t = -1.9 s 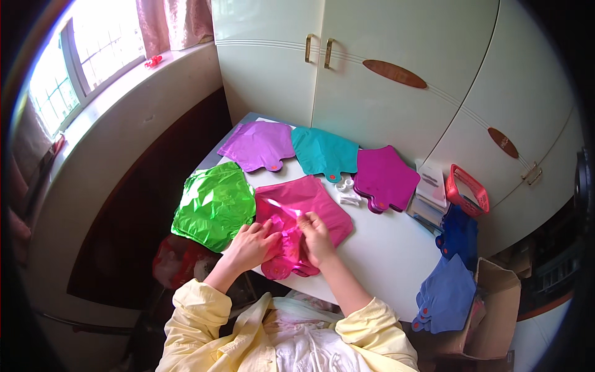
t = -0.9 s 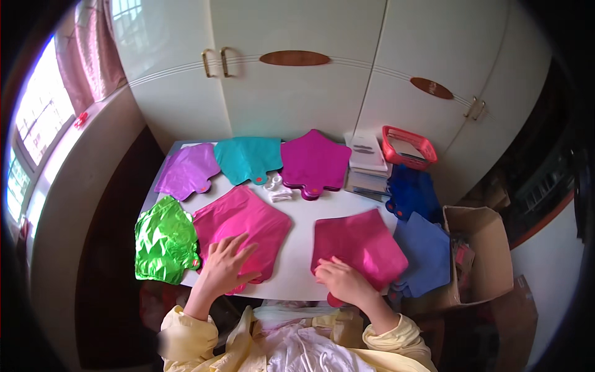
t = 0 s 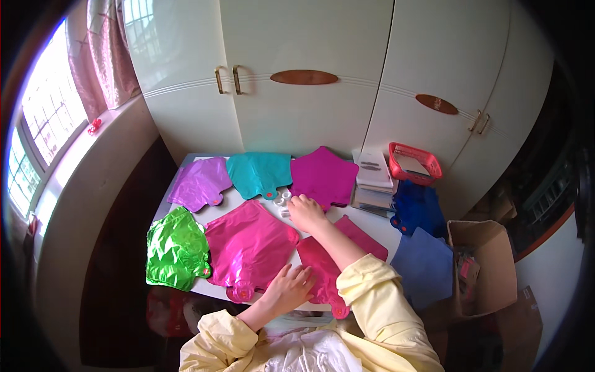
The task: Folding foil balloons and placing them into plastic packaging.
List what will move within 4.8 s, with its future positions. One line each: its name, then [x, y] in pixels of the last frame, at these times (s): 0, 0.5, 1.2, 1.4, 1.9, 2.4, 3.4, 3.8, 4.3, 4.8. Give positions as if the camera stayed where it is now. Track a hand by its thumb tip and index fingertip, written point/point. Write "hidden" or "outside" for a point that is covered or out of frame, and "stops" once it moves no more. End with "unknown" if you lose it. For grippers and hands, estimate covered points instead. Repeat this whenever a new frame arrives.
pink foil balloon: [327, 265] [336, 252] [358, 253] stops
light blue foil balloon: [424, 266] [424, 266] [424, 266] [424, 266] [422, 267] [419, 274] [426, 219] [428, 216] [438, 196] [400, 182]
dark blue foil balloon: [418, 209] [418, 209] [418, 209] [418, 209] [418, 209] [418, 209] [418, 209] [409, 194] [411, 207] [471, 203]
left hand: [311, 295]/[314, 276] [310, 297]/[312, 278] [327, 290]/[331, 267] [357, 288]/[360, 265] [382, 283]/[390, 264] [386, 289]/[398, 280] [383, 274]/[389, 260] [388, 242]/[394, 223] [396, 237]/[405, 228] [400, 240]/[408, 231]
right hand: [292, 212]/[293, 207] [284, 212]/[288, 211] [392, 270]/[401, 261] [389, 274]/[398, 268] [396, 275]/[400, 274] [451, 275]/[450, 275] [396, 217]/[398, 216] [396, 212]/[400, 215] [426, 201]/[423, 200] [491, 195]/[491, 194]

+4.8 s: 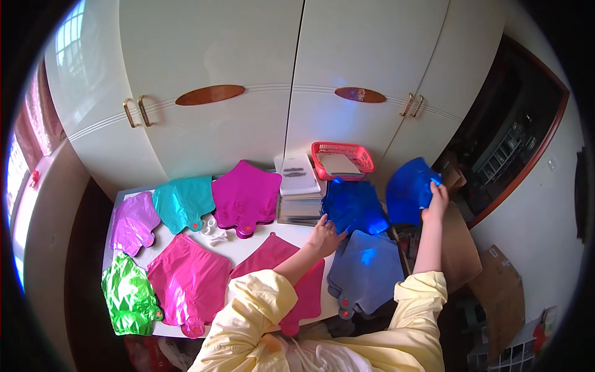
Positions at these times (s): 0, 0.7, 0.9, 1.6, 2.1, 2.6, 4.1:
light blue foil balloon: [329, 182] [250, 175] [244, 186] [240, 188] [244, 187] [251, 179] [339, 114]
dark blue foil balloon: [411, 192] [287, 193] [278, 195] [276, 193] [279, 192] [280, 189] hidden
magenta foil balloon: [245, 195] [245, 195] [245, 195] [233, 221] [239, 219] [238, 204] [302, 157]
left hand: [339, 242]/[347, 231] [223, 234]/[217, 220] [209, 238]/[203, 226] [225, 227]/[224, 213] [231, 224]/[230, 215] [239, 229]/[236, 218] [200, 227]/[207, 215]
right hand: [432, 181]/[432, 179] [243, 209]/[245, 210] [233, 220]/[236, 219] [234, 215]/[236, 211] [240, 208]/[240, 209] [248, 193]/[249, 196] [325, 126]/[325, 124]

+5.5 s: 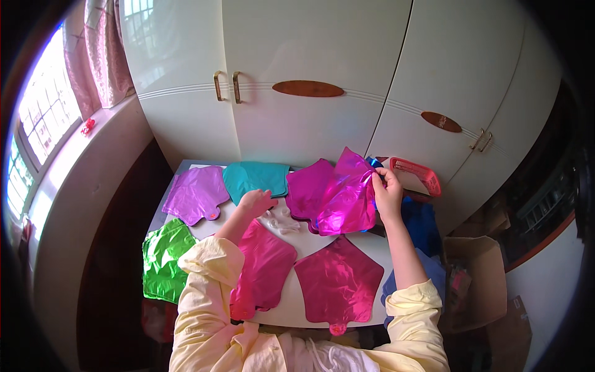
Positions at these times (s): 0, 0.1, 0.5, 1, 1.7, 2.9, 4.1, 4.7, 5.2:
light blue foil balloon: hidden hidden hidden [397, 149] [255, 183] [252, 183] [253, 185] [261, 179] [275, 136]
magenta foil balloon: [349, 195] [346, 195] [351, 197] [348, 179] hidden hidden hidden [249, 193] [278, 148]
teal foil balloon: [256, 179] [256, 179] [256, 179] [256, 179] [256, 179] [256, 179] [256, 179] [236, 204] [257, 183]
left hand: [266, 208]/[270, 206] [267, 209]/[269, 207] [265, 209]/[266, 209] [268, 216]/[275, 212] [225, 219]/[227, 211] [243, 223]/[234, 217] [251, 244]/[236, 224] [243, 224]/[246, 212] [245, 219]/[249, 209]
right hand: [374, 173]/[374, 170] [372, 173]/[372, 170] [377, 173]/[377, 170] [368, 143]/[371, 136] [249, 212]/[252, 212] [246, 213]/[248, 211] [245, 214]/[250, 210] [251, 199]/[253, 200] [292, 154]/[292, 155]

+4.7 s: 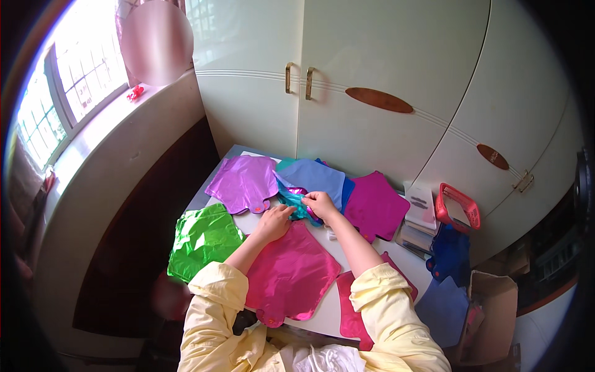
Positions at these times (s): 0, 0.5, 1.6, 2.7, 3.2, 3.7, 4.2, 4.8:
light blue foil balloon: [314, 180] [336, 139] [251, 165] [239, 175] hidden hidden hidden [211, 236]
dark blue foil balloon: [348, 190] hidden hidden [270, 178] hidden hidden hidden hidden
magenta foil balloon: [299, 192] [337, 152] hidden [230, 195] [266, 145] [325, 79] [250, 165] [186, 261]
teal foil balloon: [294, 202] [318, 184] hidden hidden hidden [287, 101] hidden hidden
light purple foil balloon: [243, 182] [243, 182] [243, 182] [237, 207] [247, 171] [266, 156] [294, 149] hidden
left hand: [289, 222]/[293, 210] [291, 217]/[296, 208] [239, 237]/[232, 223] [235, 217]/[232, 204] [242, 217]/[246, 206] [243, 218]/[247, 207] [238, 217]/[236, 204] [192, 263]/[194, 248]
right hand: [301, 199]/[302, 199] [350, 161]/[350, 162] [239, 194]/[243, 196] [237, 202]/[242, 199] [276, 146]/[283, 155] [331, 100]/[334, 102] [314, 117]/[317, 111] [218, 277]/[220, 275]

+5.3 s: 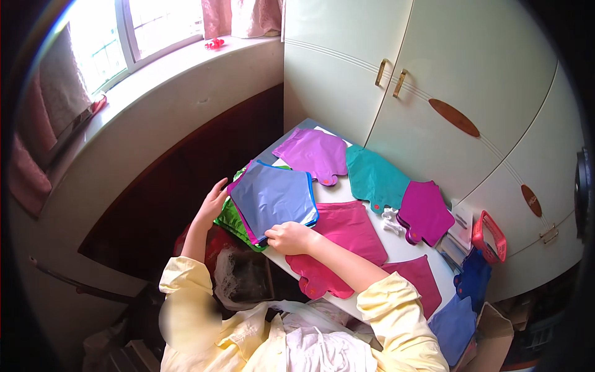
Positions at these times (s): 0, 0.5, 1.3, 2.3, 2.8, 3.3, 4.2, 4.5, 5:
light blue foil balloon: [273, 197] [269, 197] [269, 196] [268, 195] [268, 195] [267, 194] hidden hidden [436, 237]
magenta foil balloon: [240, 212] [225, 202] [225, 201] [225, 199] [225, 200] [225, 201] [298, 107] hidden hidden
light purple foil balloon: hidden hidden hidden hidden hidden hidden [322, 117] [388, 106] hidden
green foil balloon: [232, 221] [232, 221] [259, 233] [269, 236] [272, 231] [280, 238] [309, 165] [372, 150] [476, 237]
left hand: [229, 189]/[228, 179] [231, 227]/[227, 216] [258, 249]/[258, 239] [236, 229]/[229, 224] [268, 244]/[270, 233] [256, 237]/[250, 238] [258, 232]/[245, 211] [259, 231]/[244, 211] [339, 284]/[339, 256]
right hand: [276, 244]/[276, 242] [272, 236]/[272, 235] [272, 236]/[271, 229] [268, 236]/[272, 228] [270, 233]/[273, 226] [268, 231]/[274, 228] [347, 155]/[347, 153] [399, 142]/[399, 139] [422, 276]/[425, 270]

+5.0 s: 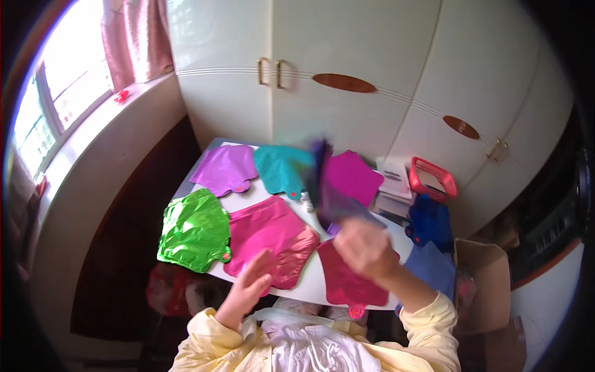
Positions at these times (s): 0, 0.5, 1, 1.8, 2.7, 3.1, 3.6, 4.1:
light blue foil balloon: [339, 200] [320, 269] [321, 275] [352, 264] [345, 272] [343, 272] [344, 280] [338, 279]
dark blue foil balloon: hidden [363, 265] [367, 262] [392, 271] hidden hidden [382, 295] hidden
green foil balloon: [311, 181] [363, 287] [356, 295] [345, 305] [370, 231] hidden hidden hidden
left hand: [270, 275]/[267, 251] [292, 299]/[295, 298] [299, 301]/[303, 295] [326, 278]/[332, 269] [334, 314]/[342, 314] [343, 311]/[347, 316] [337, 319]/[340, 325] [332, 317]/[333, 323]
right hand: [343, 241]/[341, 235] [313, 321]/[312, 315] [340, 300]/[344, 286] [412, 277]/[416, 265] [371, 257]/[381, 244] [369, 263]/[377, 253] [359, 238]/[365, 230] [338, 229]/[344, 229]

